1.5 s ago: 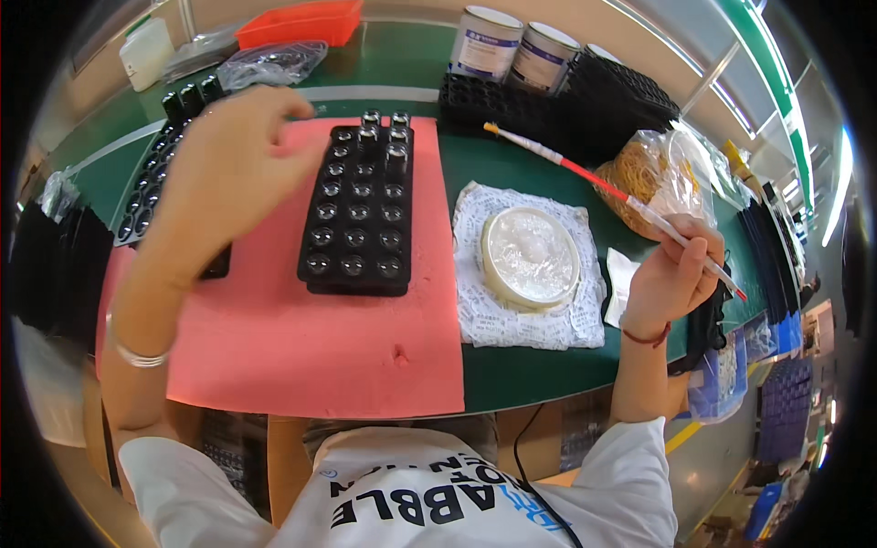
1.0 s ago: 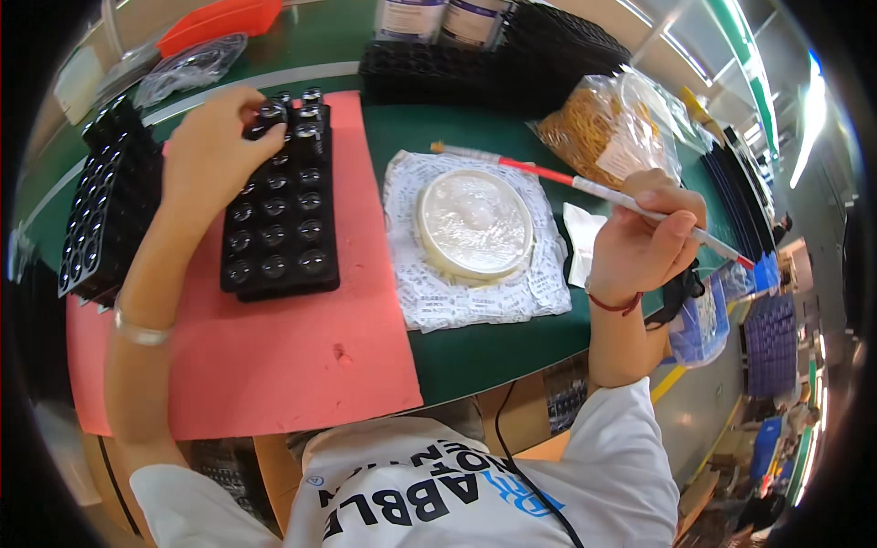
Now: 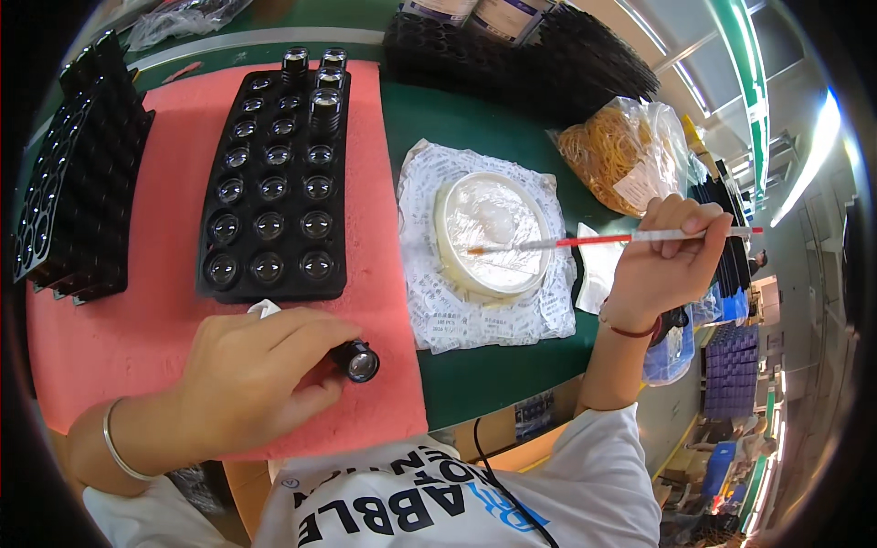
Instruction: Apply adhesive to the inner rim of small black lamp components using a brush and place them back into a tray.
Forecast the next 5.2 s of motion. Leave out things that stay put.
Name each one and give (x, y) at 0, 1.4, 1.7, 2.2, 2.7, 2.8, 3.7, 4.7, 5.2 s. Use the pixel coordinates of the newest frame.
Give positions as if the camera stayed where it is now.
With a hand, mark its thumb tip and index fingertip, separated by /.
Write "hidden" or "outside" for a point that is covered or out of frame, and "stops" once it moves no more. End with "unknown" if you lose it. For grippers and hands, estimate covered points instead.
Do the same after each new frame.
thin red and white brush: (617, 238) (550, 257) (553, 253) (561, 255) (547, 247) (550, 246) (578, 199) (622, 206) (660, 264)
black cylindrical lamp component: (356, 360) (362, 313) (365, 308) (341, 285) (347, 286) (353, 289) hidden hidden hidden
left hand: (325, 374)/(343, 336) (351, 374)/(338, 337) (345, 370)/(354, 314) (335, 353)/(316, 308) (334, 345)/(328, 304) (333, 345)/(333, 302) unknown
right hand: (730, 225)/(693, 236) (699, 219)/(664, 222) (695, 214)/(662, 220) (704, 221)/(675, 227) (701, 228)/(666, 229) (701, 229)/(667, 226) (715, 227)/(686, 218) (727, 270)/(696, 240) (735, 294)/(696, 268)

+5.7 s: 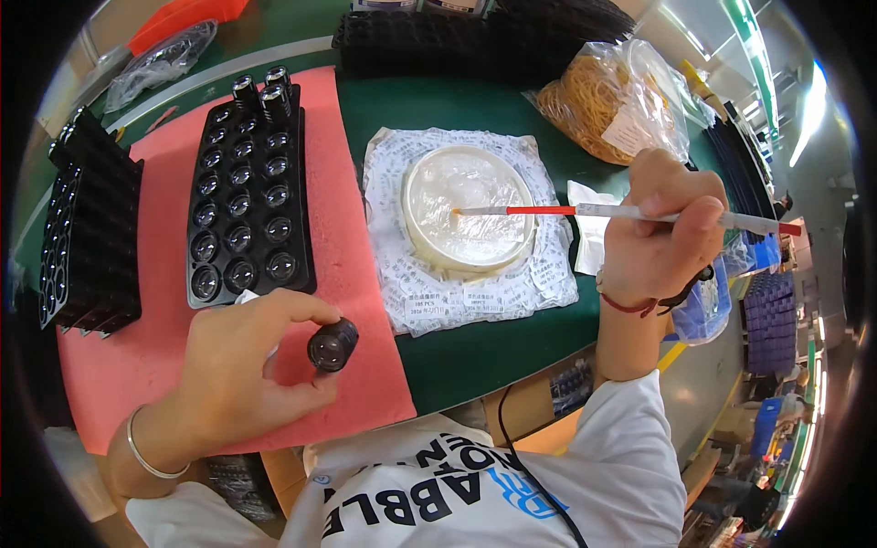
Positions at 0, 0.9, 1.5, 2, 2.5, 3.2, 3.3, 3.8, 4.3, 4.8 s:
thin red and white brush: (623, 211) (552, 166) (525, 195) (541, 172) (526, 193) (536, 199) (532, 200) (529, 160) (561, 127) (563, 122)
black cylindrical lamp component: (333, 344) (312, 270) (311, 270) (303, 261) (313, 267) (309, 261) (311, 262) (295, 302) (48, 160) (74, 148)
left hand: (318, 364)/(324, 318) (305, 306)/(308, 276) (301, 309)/(304, 276) (296, 310)/(301, 268) (300, 310)/(302, 274) (296, 304)/(300, 256) (297, 307)/(300, 260) (263, 359)/(264, 287) (45, 167)/(43, 165) (74, 156)/(61, 173)
right hand: (721, 214)/(662, 214) (702, 137)/(669, 145) (699, 154)/(653, 158) (705, 150)/(668, 155) (697, 150)/(655, 158) (700, 151)/(666, 162) (700, 152)/(663, 162) (687, 138)/(653, 142) (706, 146)/(675, 138) (703, 142)/(673, 131)

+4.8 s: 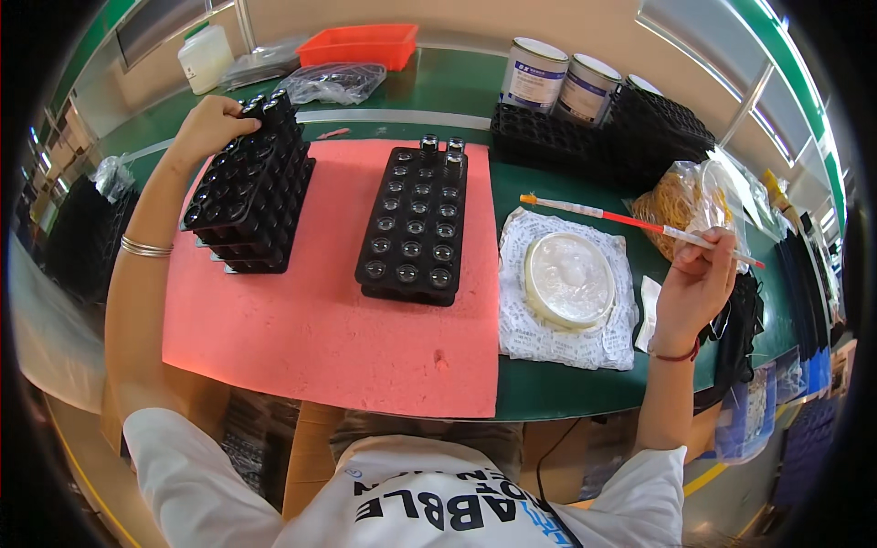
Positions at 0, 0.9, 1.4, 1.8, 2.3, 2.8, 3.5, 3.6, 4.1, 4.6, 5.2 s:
thin red and white brush: (641, 225) (665, 241) (684, 266) (678, 278) (639, 248) (608, 229) (577, 241) (575, 239) (568, 243) (577, 245) (588, 242)
black cylindrical lamp component: (429, 149) (426, 149) (422, 127) (441, 284) (449, 312) (435, 242) (420, 214) stops
left hand: (252, 123)/(231, 128) (416, 160)/(396, 136) (420, 140)/(402, 125) (434, 300)/(433, 269) (444, 339)/(449, 292) (431, 270)/(434, 240) (425, 239)/(430, 214) (424, 240)/(429, 214) (430, 246)/(428, 223) stops
right hand: (733, 242)/(713, 234) (716, 251)/(694, 245) (732, 266)/(707, 265) (709, 272)/(683, 279) (718, 220)/(701, 229) (703, 217)/(686, 222) (692, 247)/(669, 246) (691, 249)/(668, 247) (685, 251)/(660, 250) (683, 252)/(658, 251) (694, 250)/(671, 248)

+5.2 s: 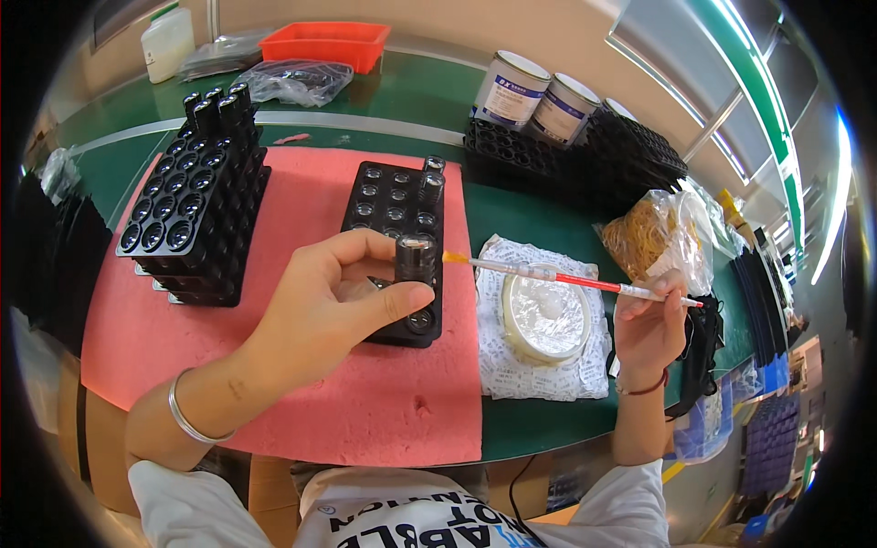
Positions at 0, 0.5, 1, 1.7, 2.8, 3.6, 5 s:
thin red and white brush: (575, 279) (571, 279) (591, 260) (609, 241) (642, 255) (673, 315) (613, 295)
black cylindrical lamp component: (415, 263) (418, 270) (399, 266) (182, 124) (196, 124) stops
black cylindrical lamp component: (430, 189) (430, 189) (430, 189) (430, 189) (430, 189) (467, 416) (480, 345)
left hand: (422, 295)/(420, 264) (425, 300)/(426, 269) (389, 304)/(382, 245) (181, 128)/(164, 138) (375, 160)/(343, 138) (453, 414)/(480, 388) (484, 369)/(477, 354)
right hand: (682, 291)/(660, 288) (676, 291)/(652, 287) (686, 282)/(663, 280) (696, 277)/(678, 268) (700, 289)/(681, 279) (723, 325)/(692, 317) (725, 274)/(704, 285)

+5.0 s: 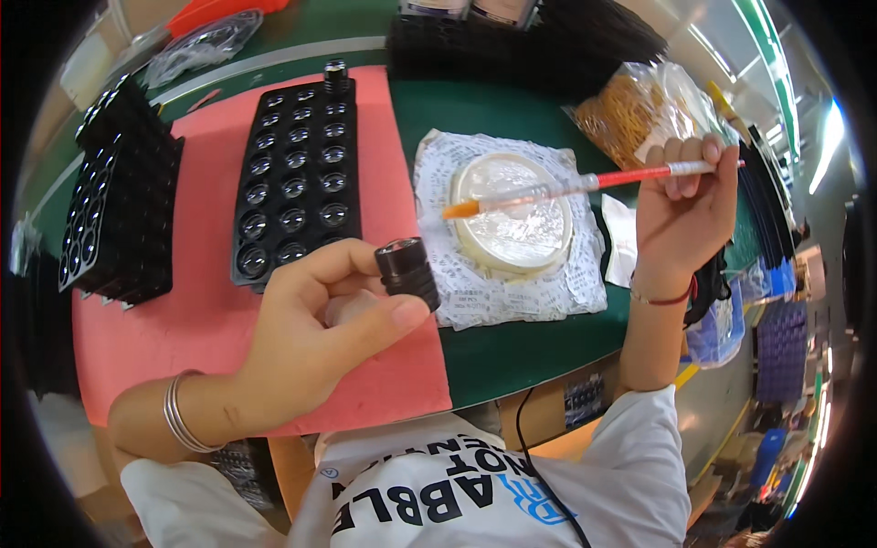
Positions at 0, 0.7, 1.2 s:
black cylindrical lamp component: (407, 274) (402, 260) (406, 254)
left hand: (413, 307)/(406, 286) (406, 286)/(405, 273) (403, 285)/(412, 255)

